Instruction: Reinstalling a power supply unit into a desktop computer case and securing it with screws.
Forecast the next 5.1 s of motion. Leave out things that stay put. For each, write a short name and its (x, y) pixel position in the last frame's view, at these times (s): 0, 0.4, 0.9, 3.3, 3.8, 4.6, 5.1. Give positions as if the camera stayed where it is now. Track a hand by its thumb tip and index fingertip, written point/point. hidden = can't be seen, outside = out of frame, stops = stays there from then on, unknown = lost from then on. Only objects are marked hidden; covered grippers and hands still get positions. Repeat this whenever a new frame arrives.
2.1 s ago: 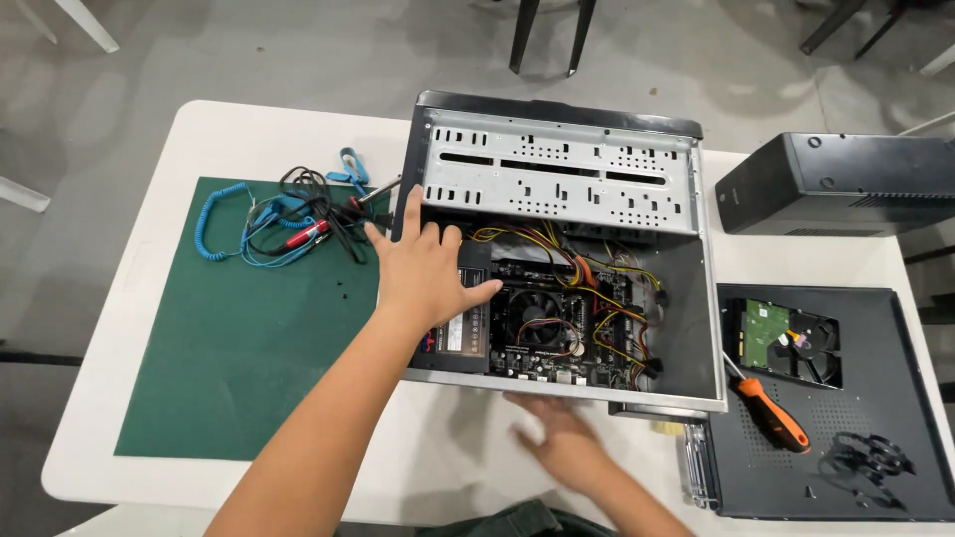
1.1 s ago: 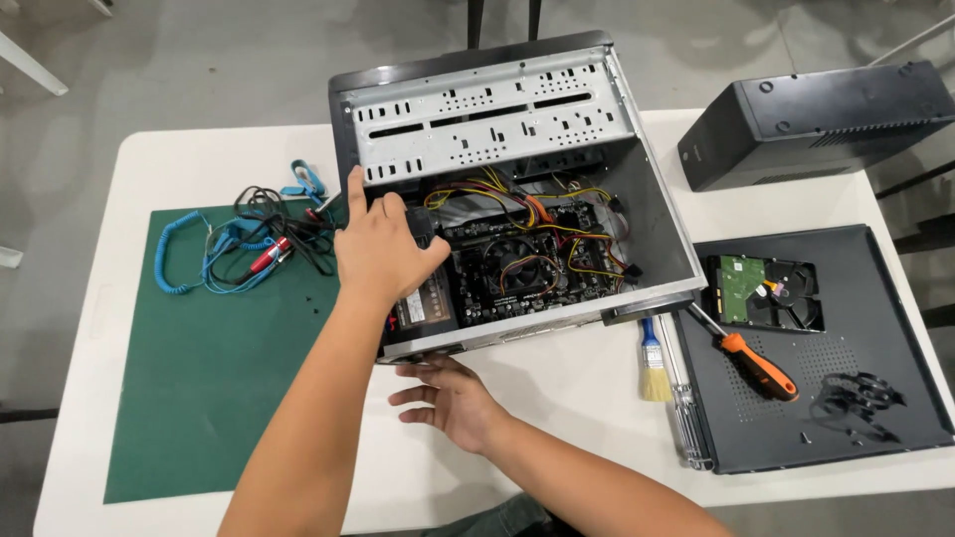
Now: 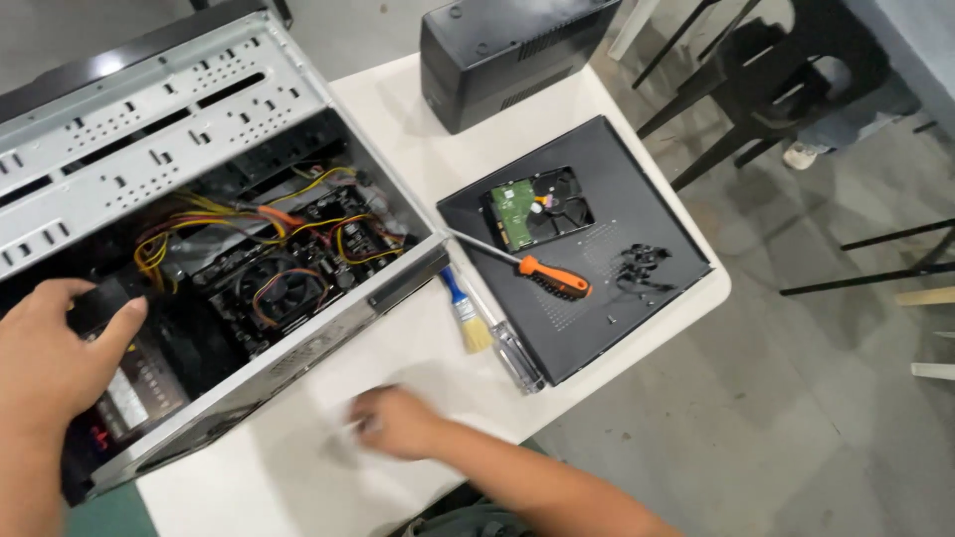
black power supply unit: (134, 373) (114, 364) (114, 364) (114, 364) (114, 364) (96, 386) (161, 362)
long screwdriver with clear black handle: (504, 331) (504, 331) (504, 331) hidden hidden (336, 473) (257, 419)
small screw: hidden hidden hidden outside outside (400, 356) (338, 289)
right hand: (359, 439)/(351, 425) (633, 313)/(641, 297) (650, 301)/(645, 295) unknown

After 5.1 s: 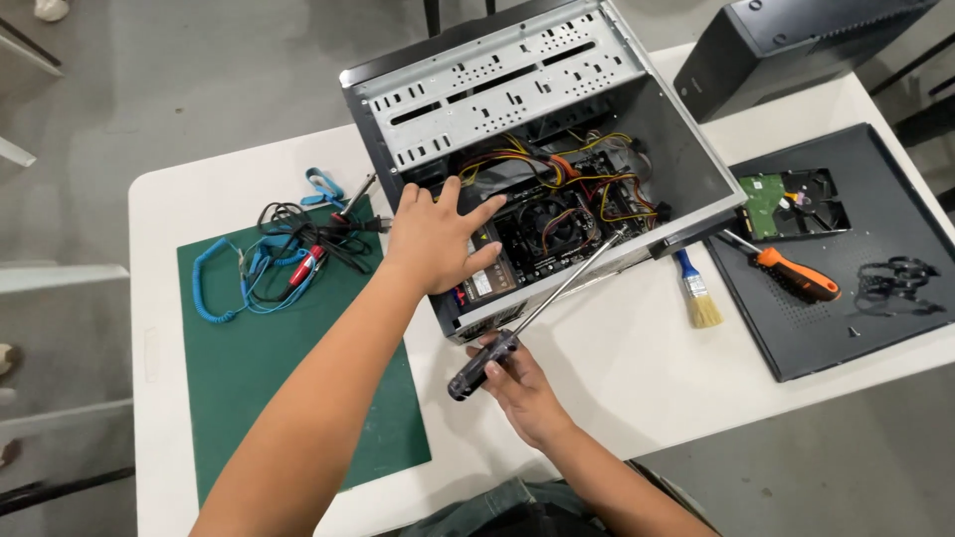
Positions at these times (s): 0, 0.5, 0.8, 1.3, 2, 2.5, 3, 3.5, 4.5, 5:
long screwdriver with clear black handle: (518, 331) (518, 350) (587, 433) (586, 424) (597, 425) (628, 432) (627, 457) (648, 460) (661, 461) (651, 455)
small screw: (622, 233) hidden hidden hidden hidden hidden (549, 368) (553, 353) (545, 352) (531, 341)
left hand: (503, 244)/(501, 198) (499, 233)/(481, 215) (501, 232)/(484, 216) (466, 200)/(486, 200) (453, 234)/(452, 232) (472, 226)/(466, 225) (569, 360)/(571, 348) (531, 336)/(550, 347) (545, 331)/(548, 345) (526, 318)/(535, 338)
right hand: (490, 365)/(485, 344) (509, 391)/(500, 369) (597, 465)/(601, 442) (596, 455)/(603, 437) (608, 456)/(609, 443) (640, 469)/(635, 452) (649, 497)/(639, 467) (676, 498)/(666, 467) (680, 492)/(693, 452) (664, 498)/(687, 447)

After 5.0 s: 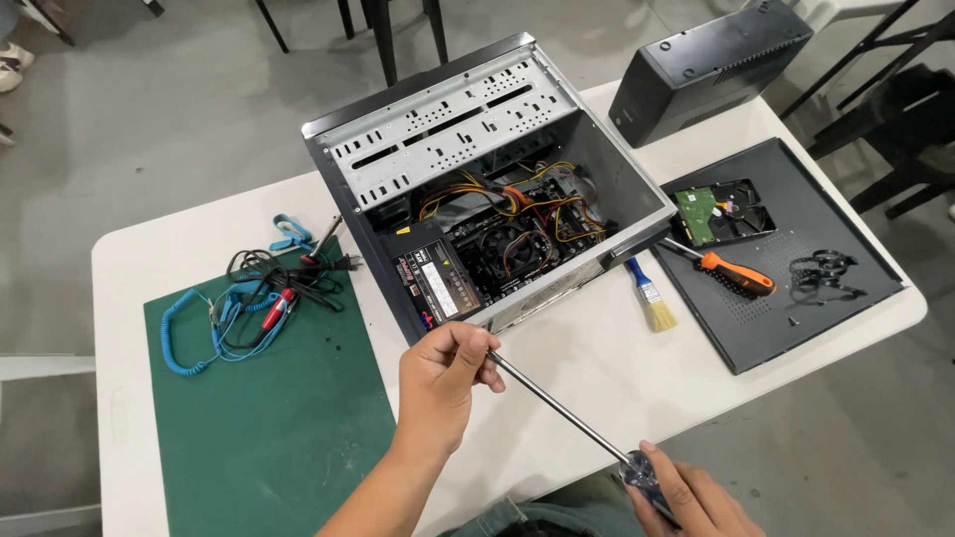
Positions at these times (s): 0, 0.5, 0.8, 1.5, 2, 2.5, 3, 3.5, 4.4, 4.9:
long screwdriver with clear black handle: (616, 452) (558, 431) (495, 418) (480, 356) (564, 425) stops
small screw: (489, 352) (511, 349) (498, 378) (545, 271) (505, 358) (492, 343) stops
left hand: (482, 331)/(494, 349) (426, 276)/(462, 260) (447, 250)/(440, 219) (471, 252)/(441, 238) stops
right hand: (633, 492)/(646, 439) (560, 460)/(552, 444) (487, 445)/(478, 431) (459, 384)/(449, 372) (566, 449)/(570, 432) (568, 444)/(576, 430) (563, 478)/(577, 439) (580, 483)/(593, 453) (608, 465)/(594, 476) (608, 459)/(597, 503)

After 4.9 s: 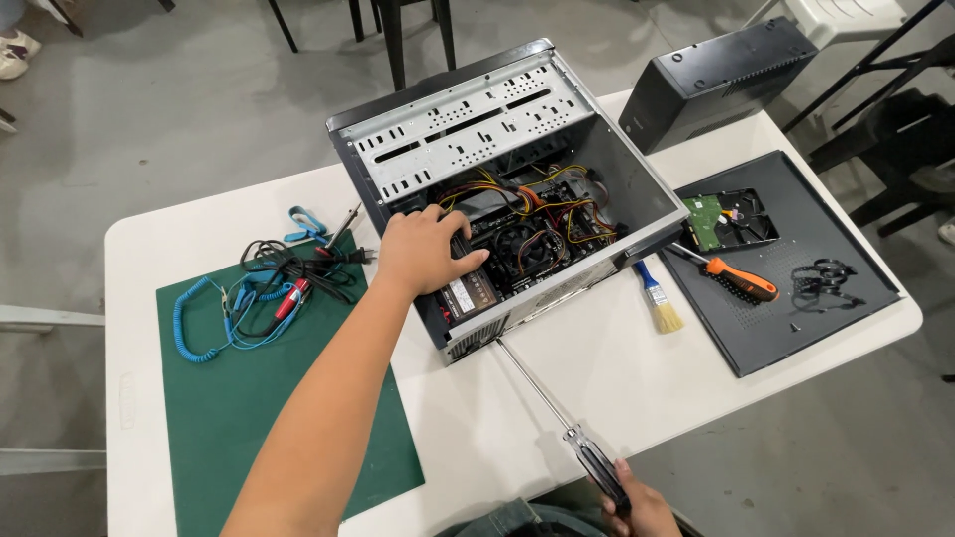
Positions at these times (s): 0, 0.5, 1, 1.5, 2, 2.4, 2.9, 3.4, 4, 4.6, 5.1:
long screwdriver with clear black handle: (567, 425) (560, 428) (571, 422) (565, 426) (561, 429) (557, 432) (562, 429) (558, 434) (556, 438) (765, 409) (814, 406)
left hand: (486, 251)/(462, 237) (485, 251)/(461, 237) (485, 252)/(462, 236) (486, 252)/(462, 238) (487, 252)/(463, 237) (465, 233)/(466, 230) (474, 243)/(466, 216) (483, 243)/(459, 212) (474, 247)/(456, 212) (456, 217)/(450, 210) (473, 308)/(477, 297)
right hand: (616, 459)/(604, 502) (599, 476)/(595, 472) (605, 471)/(609, 459) (604, 466)/(602, 478) (607, 454)/(583, 473) (598, 473)/(584, 487) (593, 465)/(589, 485) (582, 456)/(571, 480) (578, 459)/(563, 487) (762, 445)/(761, 458) (812, 433)/(824, 447)

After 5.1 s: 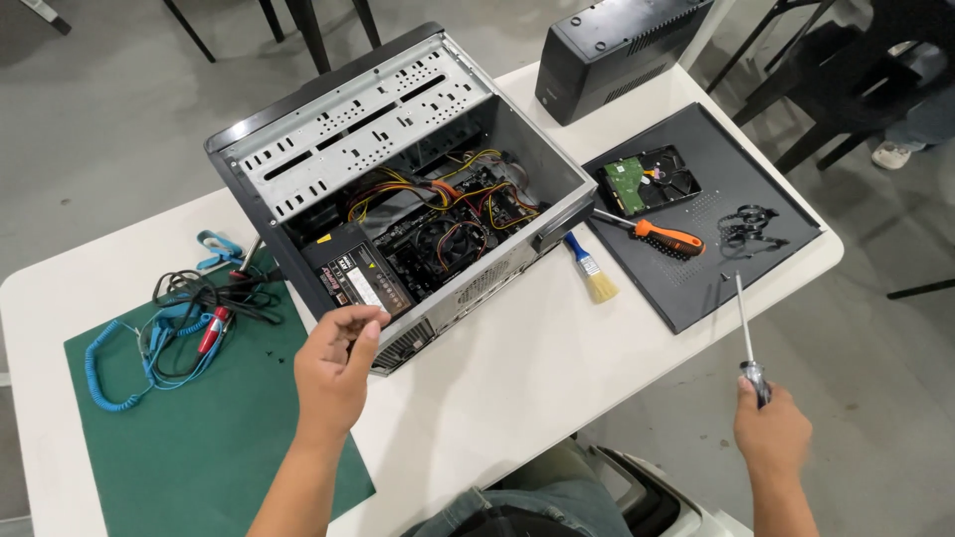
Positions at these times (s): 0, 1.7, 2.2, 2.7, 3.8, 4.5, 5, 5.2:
long screwdriver with clear black handle: (749, 355) hidden hidden (601, 467) (570, 477) (550, 432) (515, 449) (511, 450)
small screw: hidden (417, 396) (412, 397) (425, 417) (439, 385) (454, 329) (400, 365) (390, 363)
left hand: (371, 325)/(377, 312) (400, 390)/(412, 379) (396, 397)/(406, 390) (409, 414)/(408, 403) (369, 285)/(343, 237) (389, 254)/(339, 229) stops

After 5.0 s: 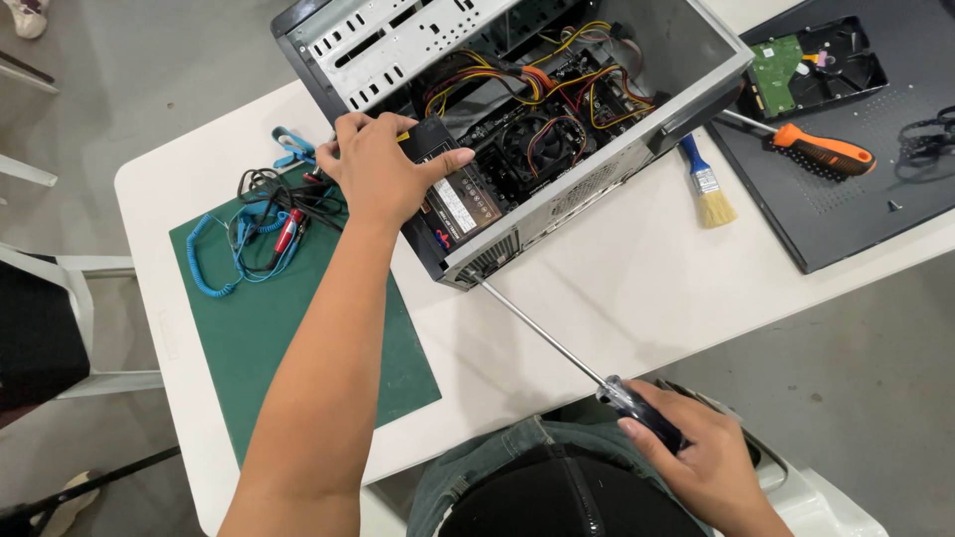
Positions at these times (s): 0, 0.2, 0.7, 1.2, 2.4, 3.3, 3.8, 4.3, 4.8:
long screwdriver with clear black handle: (595, 379) (591, 380) (635, 272) (531, 125) (642, 305) (625, 348) (642, 357) (661, 338) (633, 364)
small screw: (477, 279) (466, 277) (489, 124) hidden (573, 168) (526, 241) stops
left hand: (472, 151)/(412, 131) (475, 149)/(413, 132) (473, 133)/(420, 123) (488, 178)/(441, 102) (483, 159)/(441, 110) stops
right hand: (629, 424)/(624, 390) (622, 424)/(619, 389) (658, 317)/(665, 280) (553, 166)/(549, 153) (666, 347)/(652, 317) (648, 391)/(652, 357) (684, 419)/(693, 370) (726, 425)/(772, 377) (708, 428)/(684, 426)

